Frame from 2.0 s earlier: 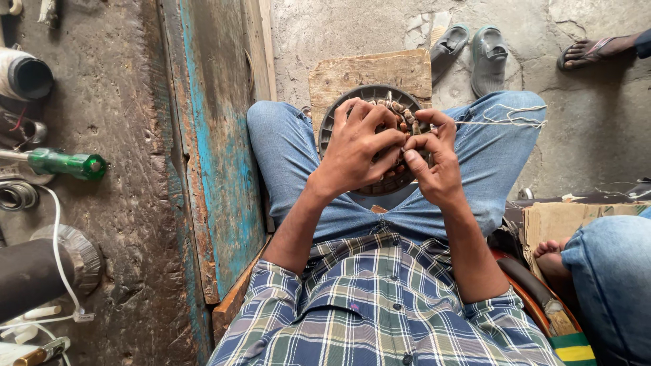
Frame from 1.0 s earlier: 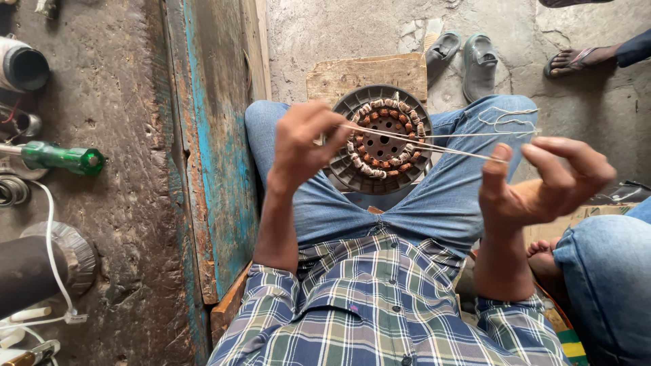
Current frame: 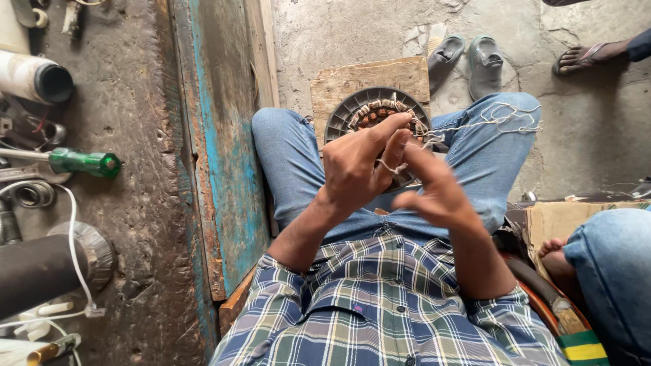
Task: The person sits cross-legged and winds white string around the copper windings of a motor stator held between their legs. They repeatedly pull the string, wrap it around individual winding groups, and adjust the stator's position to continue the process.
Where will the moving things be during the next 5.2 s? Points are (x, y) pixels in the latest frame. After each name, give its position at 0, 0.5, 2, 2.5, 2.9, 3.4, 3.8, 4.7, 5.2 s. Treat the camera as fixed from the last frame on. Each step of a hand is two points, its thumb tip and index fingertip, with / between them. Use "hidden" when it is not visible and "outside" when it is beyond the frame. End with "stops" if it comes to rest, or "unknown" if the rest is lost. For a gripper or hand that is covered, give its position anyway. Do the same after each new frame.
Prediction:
white string: (458, 129) (475, 117) (490, 134) (506, 129) (519, 131) (491, 155) (491, 155) (491, 155) (499, 125)
left hand: (399, 135)/(397, 115) (303, 107)/(302, 98) (388, 172)/(383, 165) (381, 153)/(381, 148) (385, 130)/(381, 109) (569, 261)/outside (559, 346)/(610, 350) outside (359, 138)/(356, 123)

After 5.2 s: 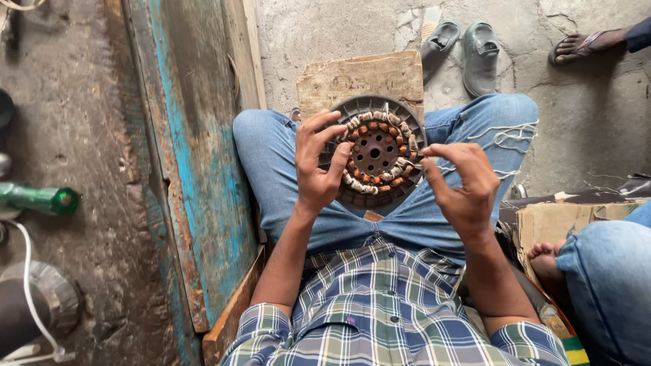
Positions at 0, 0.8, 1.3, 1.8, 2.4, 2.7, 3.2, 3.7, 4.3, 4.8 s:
white string: (501, 141) (499, 153) (506, 154) (502, 151) (507, 154) (503, 148) (503, 150) (496, 155) (433, 177) (461, 166)
left hand: (349, 143)/(347, 127) (349, 152)/(351, 141) (353, 161)/(354, 154) (358, 157)/(356, 150) (399, 164)/(398, 142) (401, 165)/(402, 149) (406, 164)/(402, 157) (387, 165)/(385, 162) (382, 185)/(381, 184) (253, 175)/(268, 179)
right hand: (420, 162)/(428, 150) (412, 162)/(415, 124) (422, 150)/(433, 128) (411, 157)/(415, 140) (410, 157)/(415, 143) (415, 155)/(438, 118) (411, 163)/(430, 135) (396, 151)/(408, 150) (444, 127)/(458, 123) (583, 83)/(558, 80)

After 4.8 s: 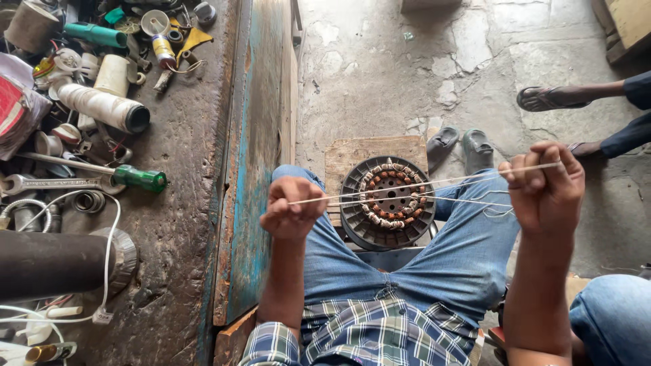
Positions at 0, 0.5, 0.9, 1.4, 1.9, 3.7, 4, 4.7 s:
white string: (448, 188) (490, 203) (480, 193) (467, 196) (469, 199) (473, 202) (468, 206) (493, 203)
left hand: (290, 200)/(300, 207) (425, 218)/(421, 214) (368, 231)/(372, 227) (405, 227)/(401, 226) (364, 219)/(364, 219) (408, 220)/(411, 215) (421, 228)/(423, 222) (415, 217)/(406, 210)
right hand: (546, 160)/(527, 158) (425, 244)/(422, 199) (583, 154)/(583, 153) (439, 223)/(438, 217) (518, 173)/(545, 151) (480, 209)/(490, 189) (468, 196)/(482, 178) (423, 201)/(420, 188)

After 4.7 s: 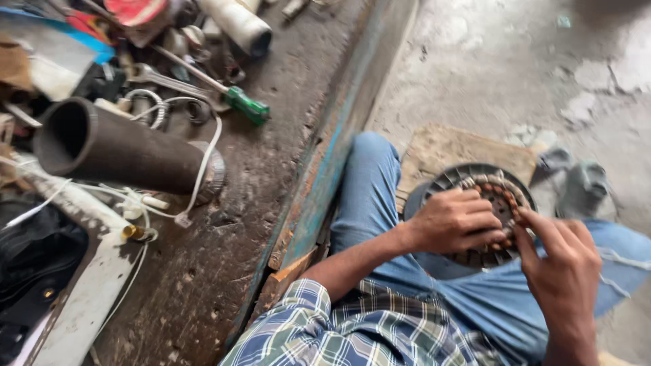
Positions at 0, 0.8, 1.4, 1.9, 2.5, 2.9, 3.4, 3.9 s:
white string: (613, 264) (616, 268) (607, 266) (597, 264) (584, 240) (535, 235) (583, 243) (550, 242)
left hand: (501, 239)/(491, 227) (491, 244)/(483, 235) (504, 233)/(515, 219) (509, 240)/(502, 229) (430, 199)/(433, 204) (504, 261)/(504, 253) (463, 231)/(465, 229) (481, 244)/(480, 240)
right hand: (517, 226)/(521, 211) (509, 235)/(522, 215) (510, 237)/(523, 219) (503, 232)/(517, 219) outside (533, 309)/(552, 227) outside (602, 265)/(582, 255)

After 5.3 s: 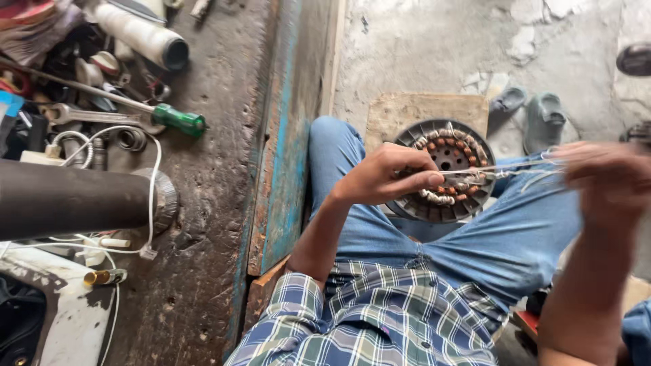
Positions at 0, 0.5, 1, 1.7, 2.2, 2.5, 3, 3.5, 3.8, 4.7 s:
white string: (509, 170) (569, 164) (550, 165) (572, 163) (577, 167) (577, 166) (575, 167) (575, 167) (573, 168) (552, 174)
left hand: (439, 181)/(439, 180) (462, 188)/(464, 181) (445, 172)/(439, 164) (446, 169)/(443, 164) (443, 166)/(439, 165) (440, 166)/(437, 163) (444, 168)/(441, 164) (474, 187)/(472, 178) (466, 200)/(455, 193) (439, 193)/(438, 191)
right hand: (548, 182)/(555, 159) (473, 204)/(483, 177) (527, 178)/(546, 160) (478, 180)/(472, 139) (491, 179)/(495, 162) (475, 185)/(480, 167) (482, 190)/(488, 158) (481, 189)/(494, 168) (464, 197)/(477, 178) (580, 224)/(628, 154)

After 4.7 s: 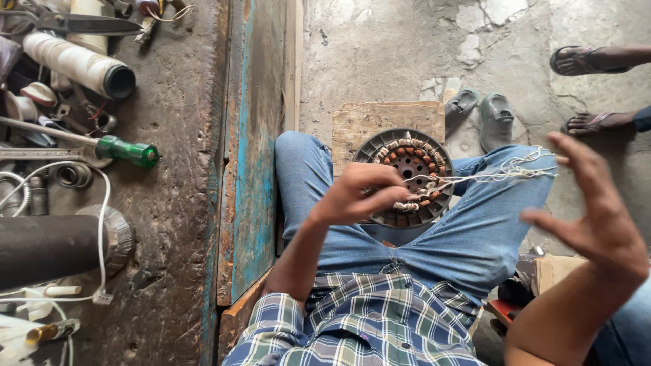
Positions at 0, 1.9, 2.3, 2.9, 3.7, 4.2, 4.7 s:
white string: (498, 173) (499, 181) (498, 183) (508, 182) (502, 184) (500, 185) (526, 180)
left hand: (401, 199)/(401, 197) (416, 218)/(410, 216) (418, 213)/(414, 211) (403, 203)/(401, 202) (415, 204)/(415, 203) (407, 182)/(404, 183) (415, 189)/(408, 189)
right hand: (527, 216)/(558, 149) (469, 234)/(464, 226) (531, 184)/(562, 152) (600, 149)/(633, 140) (566, 158)/(583, 155) (537, 164)/(544, 157) (431, 191)/(432, 178)

